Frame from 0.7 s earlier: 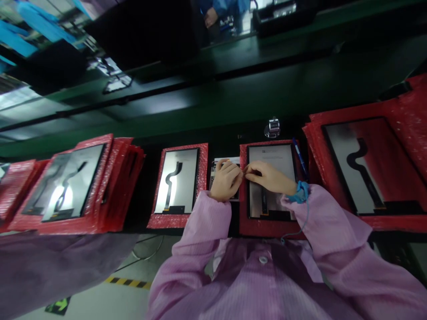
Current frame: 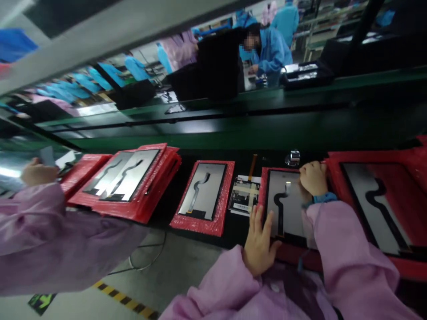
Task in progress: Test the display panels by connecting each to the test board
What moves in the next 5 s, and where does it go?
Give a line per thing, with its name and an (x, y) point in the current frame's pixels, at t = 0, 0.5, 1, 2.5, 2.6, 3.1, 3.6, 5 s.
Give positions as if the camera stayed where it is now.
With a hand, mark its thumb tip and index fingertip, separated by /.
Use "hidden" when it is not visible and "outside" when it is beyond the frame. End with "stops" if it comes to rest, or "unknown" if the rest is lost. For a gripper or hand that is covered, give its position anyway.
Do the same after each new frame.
display panel on red bubble sleeve: (289, 206) (291, 204) (207, 193) stops
display panel with flex cable: (387, 206) (387, 206) (387, 206) (387, 237) (374, 239) (302, 228) (293, 219) (294, 214)
red bubble sleeve: (386, 212) (386, 212) (386, 212) (384, 234) (371, 238) (299, 226) (293, 219) (262, 204)
left hand: (276, 242)/(273, 213) (265, 225)/(254, 205) (193, 200)/(189, 201) (370, 247)/(357, 240) (348, 247)/(337, 239) (279, 231)/(272, 221) (279, 256)/(271, 223) (254, 182)/(252, 173)
right hand: (301, 170)/(299, 173) (322, 161)/(320, 168) (292, 170)/(288, 170) (338, 272)/(330, 273) (334, 281)/(331, 275) (329, 248)/(327, 233) (323, 227)/(320, 220) (318, 204)/(310, 195)

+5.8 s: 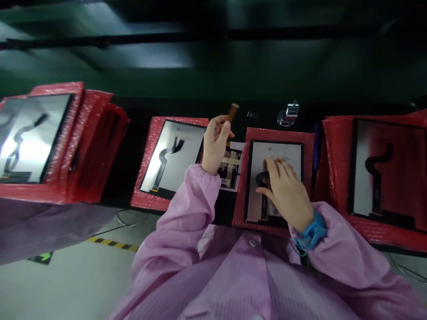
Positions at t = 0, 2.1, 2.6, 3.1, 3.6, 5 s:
orange test board flex cable: (231, 115) hidden hidden hidden (237, 158) hidden
left hand: (228, 121)/(228, 121) (249, 153)/(257, 155) (253, 161)/(256, 160) (247, 160)/(248, 166) (240, 161)/(240, 168) (246, 165)/(248, 171)

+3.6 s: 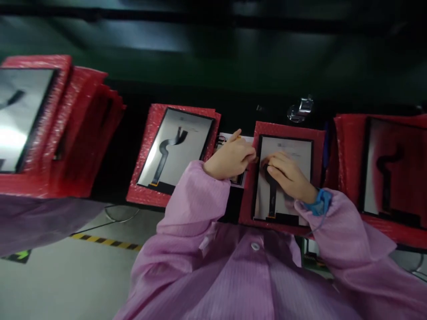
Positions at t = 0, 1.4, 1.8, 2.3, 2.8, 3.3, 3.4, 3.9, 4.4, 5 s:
display panel with flex cable: (283, 180) (281, 182) (276, 173) (282, 178) (280, 181) (285, 178) stops
left hand: (250, 156)/(249, 164) (256, 161)/(258, 167) (257, 163)/(259, 175) (256, 164)/(259, 171) (253, 161)/(253, 170) (255, 161)/(252, 171) (255, 162)/(252, 171) (256, 163)/(252, 172) (257, 162)/(252, 171) (260, 166)/(254, 172)
right hand: (266, 166)/(266, 174) (263, 167)/(260, 169) (268, 169)/(265, 165) (265, 170)/(262, 170) (262, 168)/(262, 175) (261, 169)/(259, 175) (262, 169)/(259, 175) (261, 169)/(256, 174) (262, 168)/(256, 173) (261, 171)/(260, 176)

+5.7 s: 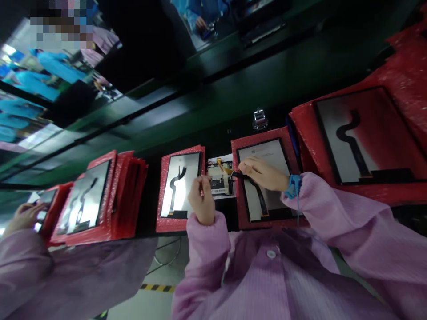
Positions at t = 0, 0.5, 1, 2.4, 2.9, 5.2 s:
display panel with flex cable: (266, 180) (267, 182) (264, 183) (213, 181) (219, 170) (225, 168)
left hand: (205, 178)/(212, 178) (232, 193)/(230, 181) (241, 201)/(237, 187) unknown
right hand: (239, 166)/(241, 175) (241, 163)/(242, 170) (274, 180)/(274, 174) (235, 198)/(239, 172) (222, 210)/(224, 156) (202, 147)/(213, 156)

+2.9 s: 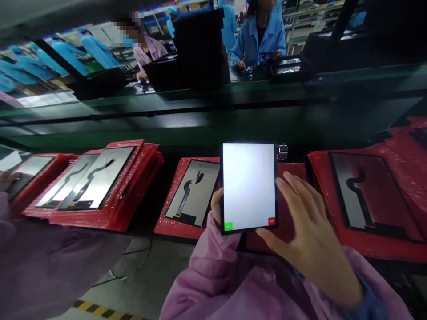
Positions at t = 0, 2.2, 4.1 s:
display panel with flex cable: (249, 187) (248, 186) (254, 195)
left hand: (224, 187)/(237, 181) (221, 191)/(233, 184) (251, 190)/(258, 178)
right hand: (257, 223)/(275, 178) (266, 168)/(268, 177) (258, 144)/(255, 146)

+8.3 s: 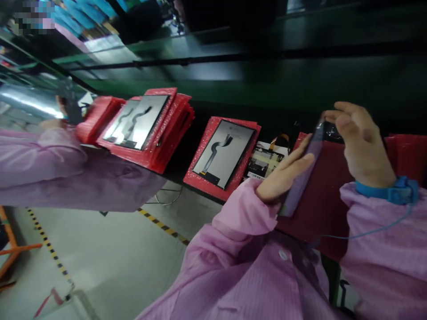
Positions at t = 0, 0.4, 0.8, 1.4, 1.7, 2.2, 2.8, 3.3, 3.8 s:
display panel with flex cable: (304, 169) (320, 184) (319, 187) (350, 201) (330, 194) (323, 192) (320, 188) (319, 187) (322, 190)
orange test board flex cable: (279, 139) (279, 139) (279, 139) (279, 139) (279, 139) (279, 139) (274, 152) (274, 152) (279, 159)
left hand: (315, 155)/(322, 136) (262, 178)/(267, 174) (267, 183)/(274, 175) (284, 206)/(293, 194) (277, 198)/(290, 186) (286, 182)/(291, 183) (285, 166)/(283, 173) (287, 167)/(283, 174) (282, 156)/(284, 159)
right hand: (335, 118)/(330, 107) (346, 129)/(349, 116) (349, 129)/(351, 117) (380, 182)/(382, 171) (365, 176)/(358, 171) (301, 165)/(301, 165) (290, 173)/(292, 177) (291, 173)/(292, 177) (296, 165)/(294, 172)

